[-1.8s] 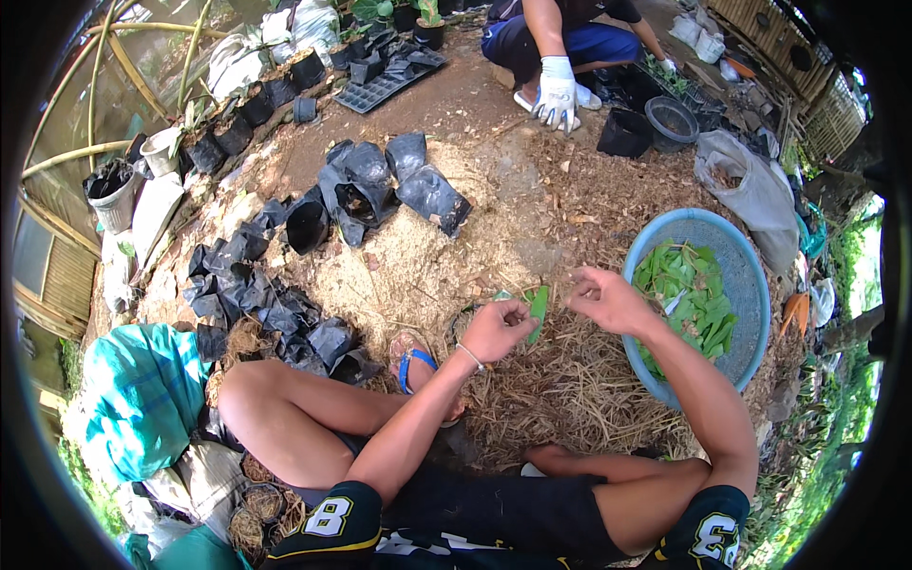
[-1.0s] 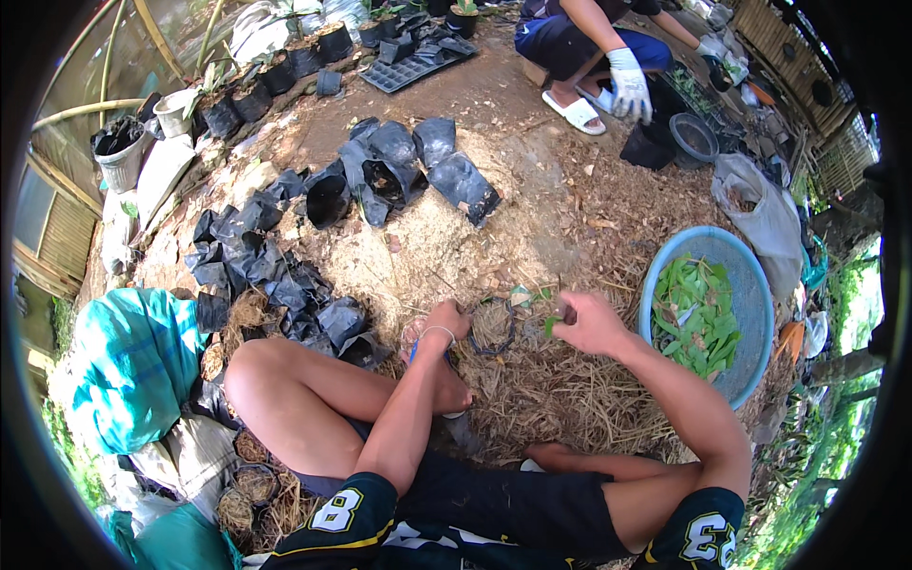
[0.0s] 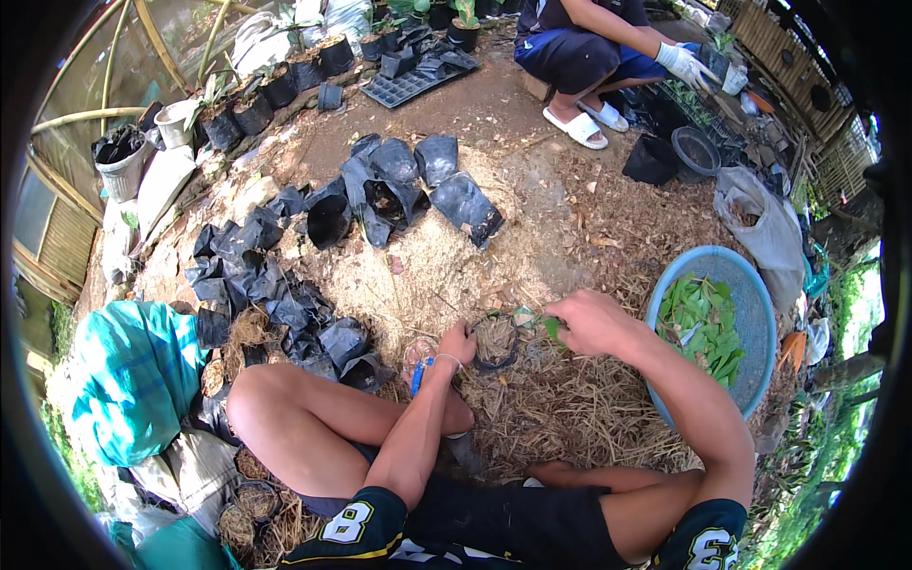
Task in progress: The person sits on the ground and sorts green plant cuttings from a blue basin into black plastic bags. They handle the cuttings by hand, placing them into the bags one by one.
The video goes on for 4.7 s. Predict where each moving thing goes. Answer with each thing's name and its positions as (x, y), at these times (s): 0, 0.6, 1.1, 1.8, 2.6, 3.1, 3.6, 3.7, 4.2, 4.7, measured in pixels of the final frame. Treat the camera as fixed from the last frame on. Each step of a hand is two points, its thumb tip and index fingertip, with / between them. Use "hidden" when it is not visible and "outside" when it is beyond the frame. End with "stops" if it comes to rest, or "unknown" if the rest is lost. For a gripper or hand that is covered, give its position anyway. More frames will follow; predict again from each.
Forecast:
narrow green leaf cutting: (551, 328) (501, 318) (490, 330) (498, 320) (487, 325) (488, 312) (492, 311) (489, 311) (492, 326) (478, 332)
left hand: (473, 334)/(466, 336) (472, 333)/(468, 335) (471, 341)/(466, 343) (481, 331)/(474, 330) (476, 333)/(470, 335) (475, 331)/(473, 317) (476, 313)/(479, 311) (464, 312)/(463, 309) (472, 336)/(466, 337) (471, 336)/(468, 337)
right hand: (563, 327)/(550, 319) (501, 324)/(500, 313) (493, 333)/(488, 321) (501, 325)/(495, 310) (498, 330)/(494, 320) (494, 311)/(493, 301) (501, 309)/(501, 301) (502, 310)/(499, 300) (497, 330)/(491, 319) (489, 331)/(486, 329)

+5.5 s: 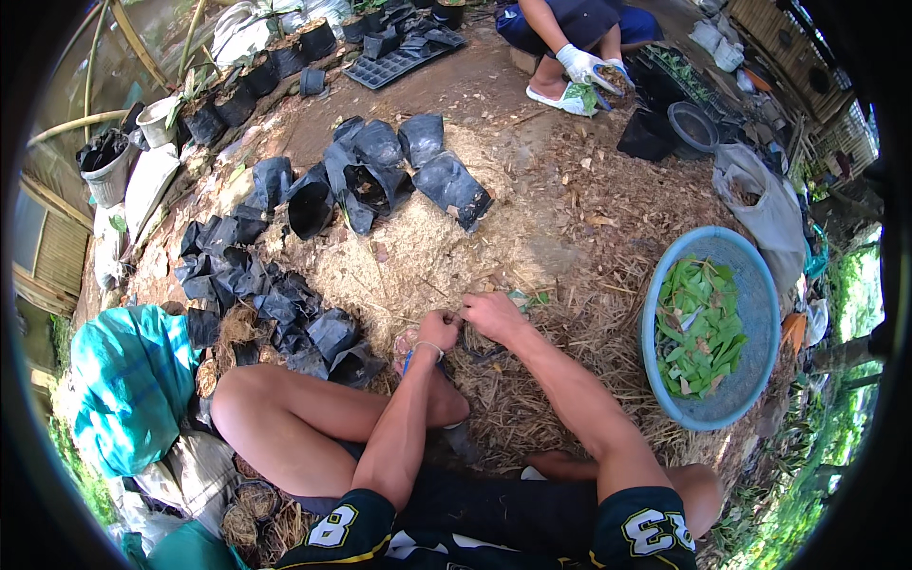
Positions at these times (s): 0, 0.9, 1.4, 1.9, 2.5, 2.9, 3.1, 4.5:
left hand: (459, 320)/(456, 322) (446, 304)/(442, 302) (440, 303)/(438, 301) (442, 301)/(434, 289) (528, 307)/(528, 297) (621, 319)/(623, 299) (638, 311)/(650, 284) (648, 312)/(659, 293)
right hand: (474, 316)/(466, 316) (534, 307)/(530, 306) (573, 344)/(570, 339) (579, 337)/(571, 333) (613, 274)/(612, 272) (640, 253)/(639, 247) (663, 250)/(661, 243) (694, 269)/(697, 261)

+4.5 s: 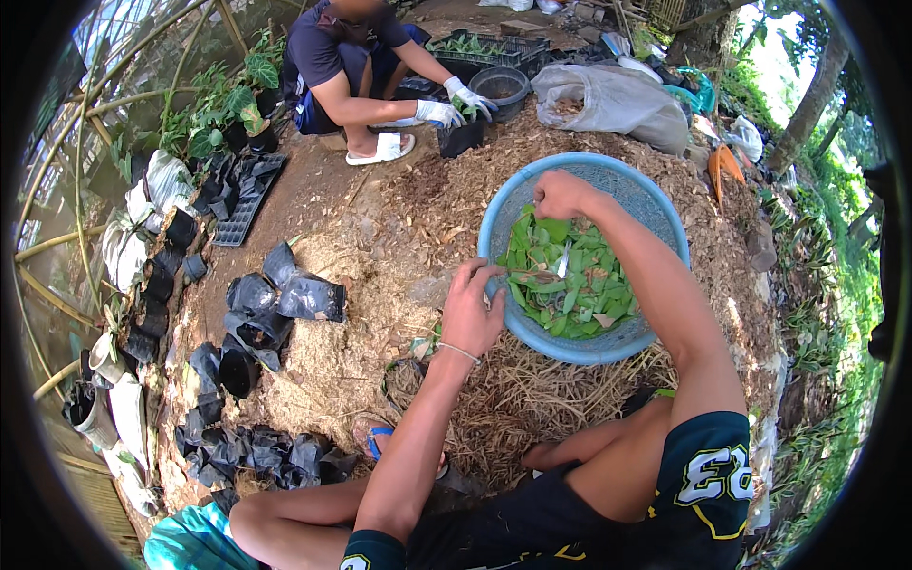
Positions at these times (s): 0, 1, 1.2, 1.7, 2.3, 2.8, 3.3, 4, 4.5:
broad green leaf cutting: hidden (422, 303) (423, 330) (434, 359) (410, 358) (423, 361) (428, 364) (408, 355) (400, 359)
left hand: (500, 292)/(498, 270) (415, 322)/(412, 311) (412, 345)/(410, 337) (428, 364)/(427, 354) (396, 358)/(392, 350) (408, 363)/(407, 356) (413, 366)/(412, 360) (391, 361)/(386, 354) (380, 361)/(376, 353)
right hand: (540, 216)/(541, 206) (453, 281)/(434, 279) (440, 308)/(426, 296) (451, 354)/(438, 340) (429, 371)/(418, 354) (440, 368)/(435, 356) (445, 370)/(441, 360) (429, 356)/(422, 341) (428, 370)/(417, 351)

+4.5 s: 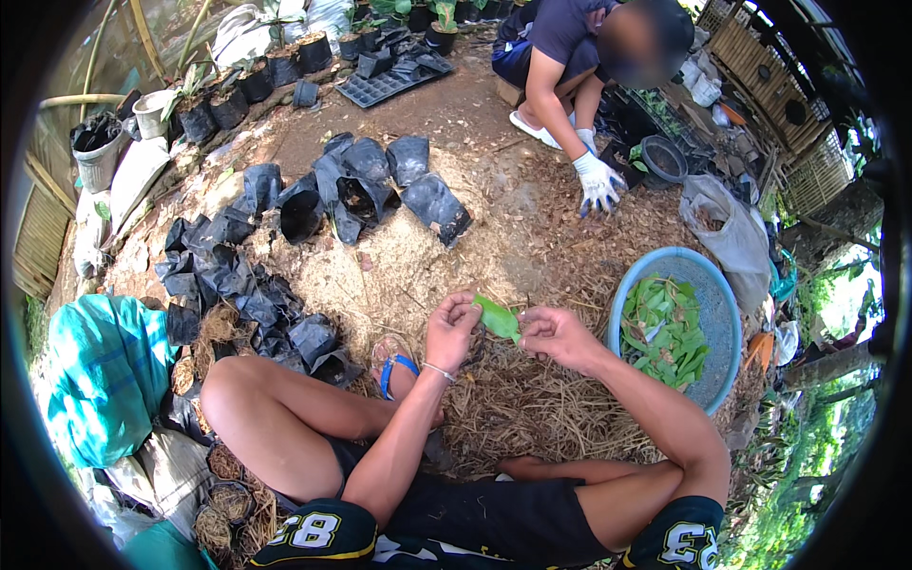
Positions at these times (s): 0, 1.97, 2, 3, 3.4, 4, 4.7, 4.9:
broad green leaf cutting: (497, 318) (501, 313) (501, 314) (500, 315) (506, 317) (506, 319) (512, 316) (519, 298)
left hand: (478, 307)/(475, 297) (456, 349)/(428, 335) (456, 351)/(428, 337) (439, 338)/(431, 340) stops
right hand: (521, 343)/(516, 321) (494, 319)/(498, 312) (494, 320)/(498, 314) (494, 324)/(491, 321) (499, 330)/(495, 325) (500, 332)/(495, 329) (508, 324)/(503, 321) (509, 308)/(508, 303)

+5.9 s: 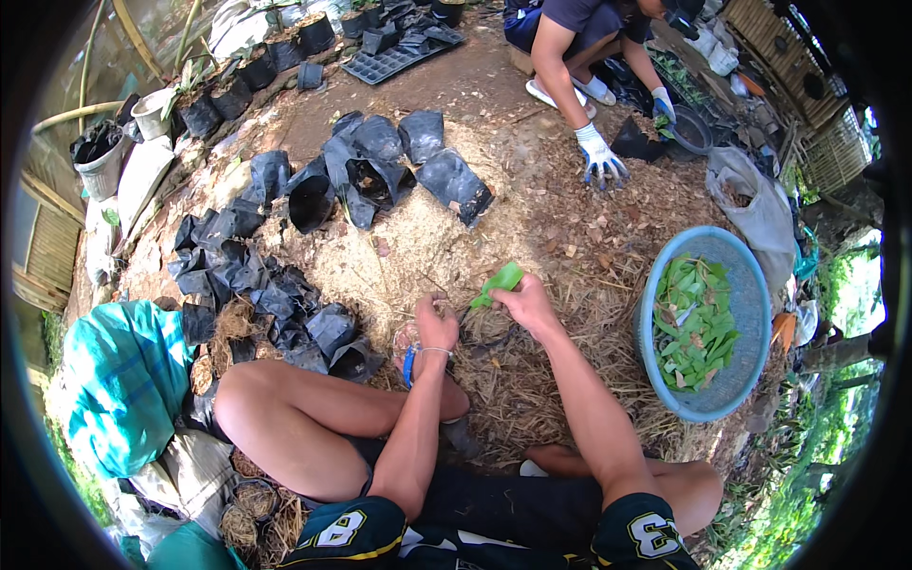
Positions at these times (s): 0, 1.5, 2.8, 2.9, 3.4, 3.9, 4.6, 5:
broad green leaf cutting: (500, 282) (497, 283) (484, 300) (482, 306) (477, 312) (473, 313) (465, 310) (462, 310)
left hand: (447, 305)/(443, 295) (457, 313)/(449, 308) (466, 321)/(458, 318) (465, 320)/(457, 320) (461, 318)/(457, 319) (458, 319)/(459, 319) (457, 313)/(457, 314) (451, 314)/(449, 317)
right hand: (491, 292)/(491, 283) (496, 286)/(499, 274) (489, 304)/(486, 292) (489, 310)/(485, 299) (486, 315)/(479, 305) (485, 318)/(480, 310) (480, 303)/(467, 302) (469, 305)/(461, 307)

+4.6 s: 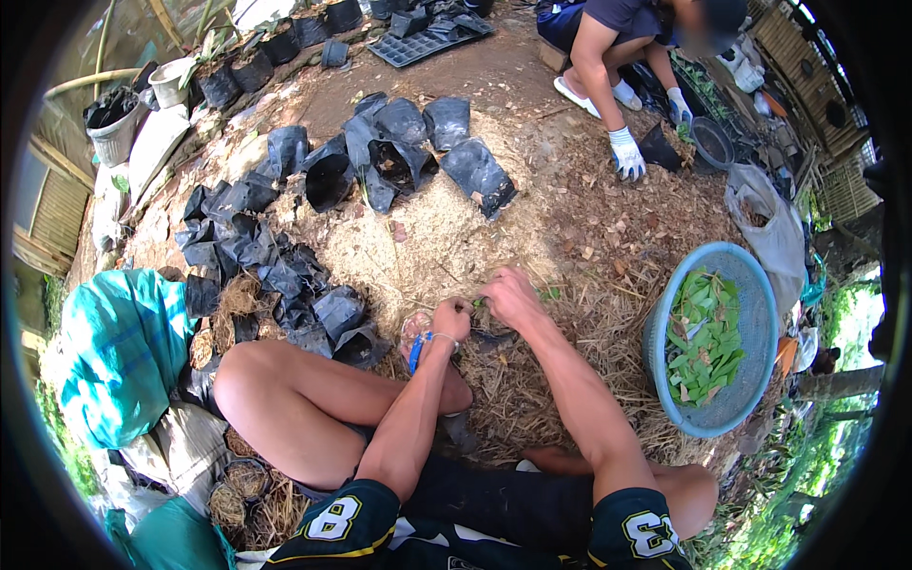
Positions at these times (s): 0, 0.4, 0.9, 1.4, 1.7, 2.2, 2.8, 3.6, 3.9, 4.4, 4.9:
left hand: (468, 305)/(467, 306) (462, 306)/(459, 309) (457, 305)/(457, 307) (457, 307)/(455, 307) (462, 312)/(456, 310) (465, 319)/(459, 325) (458, 308)/(454, 312) (456, 274)/(450, 274) (459, 185)/(467, 197) (458, 184)/(458, 194) (467, 202)/(477, 208)
right hand: (493, 298)/(480, 295) (482, 298)/(473, 300) (478, 296)/(472, 299) (489, 293)/(476, 271) (494, 327)/(499, 318) (494, 329)/(491, 329) (517, 293)/(513, 282) (544, 280)/(547, 281) (456, 259)/(443, 276) (476, 249)/(468, 261) (498, 240)/(484, 269)

